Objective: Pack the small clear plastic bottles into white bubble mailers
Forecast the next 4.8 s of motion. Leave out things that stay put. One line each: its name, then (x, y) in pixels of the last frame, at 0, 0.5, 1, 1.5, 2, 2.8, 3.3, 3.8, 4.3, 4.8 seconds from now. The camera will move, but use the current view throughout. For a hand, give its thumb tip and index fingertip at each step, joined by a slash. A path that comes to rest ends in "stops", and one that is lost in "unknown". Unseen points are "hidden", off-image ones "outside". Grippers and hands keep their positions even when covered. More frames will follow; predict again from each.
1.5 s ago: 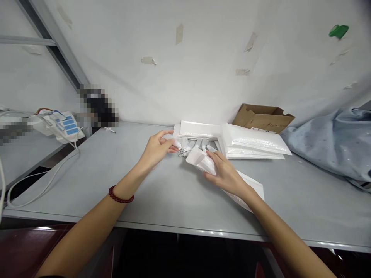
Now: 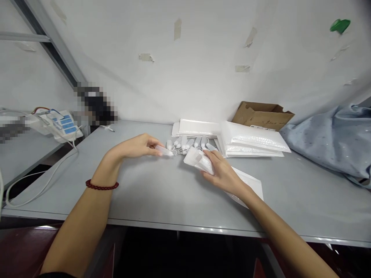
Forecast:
white bubble mailer: (224, 176) (223, 175) (224, 178) (223, 178) (226, 179) (226, 183) (227, 179) (222, 180) (218, 179) (222, 179)
small clear plastic bottle: (165, 151) (179, 152) (191, 161) hidden hidden hidden hidden hidden hidden hidden
left hand: (162, 154)/(164, 154) (178, 151)/(172, 159) (192, 166)/(196, 158) (185, 157)/(188, 162) (197, 169)/(204, 166) (202, 173)/(197, 174) (203, 170)/(198, 171) (193, 162)/(187, 157) (183, 175)/(176, 177) (191, 176)/(185, 181)
right hand: (203, 171)/(200, 152) (203, 172)/(199, 153) (200, 176)/(196, 156) (201, 175)/(197, 154) (201, 178)/(195, 155) (209, 162)/(209, 168) (209, 157)/(208, 163) (207, 158)/(207, 164) (192, 177)/(191, 180) (199, 178)/(192, 178)

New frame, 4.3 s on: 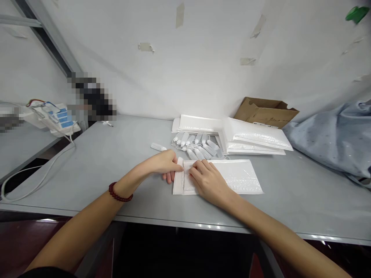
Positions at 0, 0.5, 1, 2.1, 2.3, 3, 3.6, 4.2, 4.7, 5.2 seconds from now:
white bubble mailer: (219, 177) (224, 176) (224, 177) (268, 174) (266, 175) (258, 173) stops
white bubble mailer: (259, 134) (259, 134) (259, 134) (259, 134) (259, 134) (259, 141) (263, 146) (251, 134) (256, 131) (254, 133)
small clear plastic bottle: hidden hidden hidden hidden hidden (210, 169) (200, 170) stops
left hand: (183, 171)/(176, 174) (192, 173)/(186, 178) (188, 173)/(188, 171) (243, 168)/(241, 174) (227, 168)/(226, 171) (202, 171)/(200, 174) (193, 174)/(191, 175) (191, 172)/(190, 173) (190, 171)/(191, 169) (192, 171)/(192, 170)
right hand: (192, 174)/(192, 177) (200, 175)/(193, 175) (195, 192)/(190, 183) (246, 180)/(243, 166) (245, 187)/(242, 168) (261, 159)/(262, 147) (257, 150)/(245, 136) (242, 143)/(242, 126) (254, 134)/(242, 126) (241, 144)/(248, 126)

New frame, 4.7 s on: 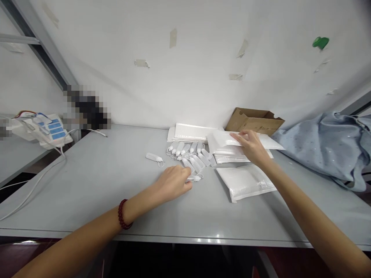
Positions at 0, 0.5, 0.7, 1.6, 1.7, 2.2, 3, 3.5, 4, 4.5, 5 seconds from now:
white bubble mailer: (194, 132) (194, 132) (194, 132) (194, 132) (194, 132) (194, 131) (174, 112) (211, 127) (235, 145) (226, 150) (231, 151)
white bubble mailer: (246, 141) (244, 142) (244, 143) (257, 160) stops
left hand: (185, 181)/(187, 179) (187, 182)/(187, 179) (187, 181)/(188, 178) (190, 169)/(185, 175) (189, 169)/(186, 174) (189, 168)/(186, 173) (182, 151)/(178, 150) (182, 148)/(177, 129) (187, 167)/(197, 173) (195, 172)/(204, 170) (164, 159)/(169, 158)
right hand: (245, 142)/(234, 134) (234, 152)/(239, 135) (230, 150)/(236, 134) (192, 140)/(192, 140) (193, 139)/(193, 140) (195, 137)/(193, 138) (188, 114)/(183, 112) (224, 130)/(225, 135) (240, 142)/(208, 136) (235, 140)/(220, 143) (247, 133)/(234, 137)

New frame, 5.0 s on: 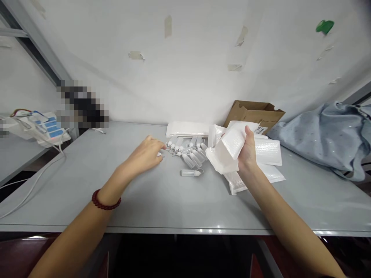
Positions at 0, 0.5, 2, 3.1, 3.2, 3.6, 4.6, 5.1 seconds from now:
white bubble mailer: (231, 144) (228, 144) (226, 140) (213, 149) (210, 149) (204, 179) (215, 176) (211, 173)
small clear plastic bottle: (158, 154) (188, 148) hidden hidden hidden hidden hidden hidden
small clear plastic bottle: (190, 173) (190, 173) (197, 162) hidden hidden hidden hidden hidden
left hand: (164, 154)/(169, 152) (180, 147)/(179, 140) (196, 167)/(196, 167) (186, 154)/(184, 151) (182, 153)/(181, 153) (185, 172)/(184, 172) (183, 160)/(185, 161) unknown
right hand: (247, 125)/(234, 130) (247, 126)/(229, 128) (247, 124)/(224, 125) (219, 145)/(197, 148) (208, 159)/(188, 166) (197, 209)/(190, 156) (222, 189)/(203, 164) (215, 185)/(200, 161)

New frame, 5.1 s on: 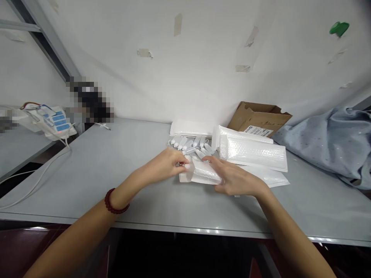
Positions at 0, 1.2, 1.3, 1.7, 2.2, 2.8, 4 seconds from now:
white bubble mailer: (213, 173) (212, 171) (212, 170) (211, 170) (209, 173) (208, 180) (227, 170)
right hand: (217, 186)/(203, 161) (211, 183)/(200, 155) (211, 183)/(200, 155) (210, 183)/(200, 155) (188, 184)/(189, 161) (176, 203)/(176, 175) (203, 168)/(192, 162)

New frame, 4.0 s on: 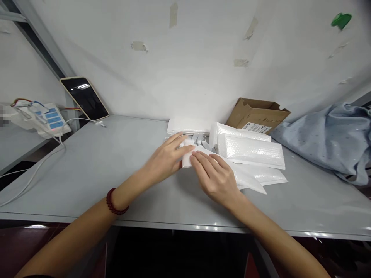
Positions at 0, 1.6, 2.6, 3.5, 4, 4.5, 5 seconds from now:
white bubble mailer: (223, 168) (248, 166) (261, 165) stops
white bubble mailer: (190, 124) (190, 124) (195, 125) (183, 103) (199, 156) (221, 166) (218, 165)
white bubble mailer: (251, 151) hidden (248, 133) stops
left hand: (182, 156)/(194, 149) (215, 162)/(204, 167) (187, 132)/(187, 133) (168, 111)/(169, 114) (178, 155)/(176, 159) (186, 161)/(191, 157) (192, 164)/(192, 161)

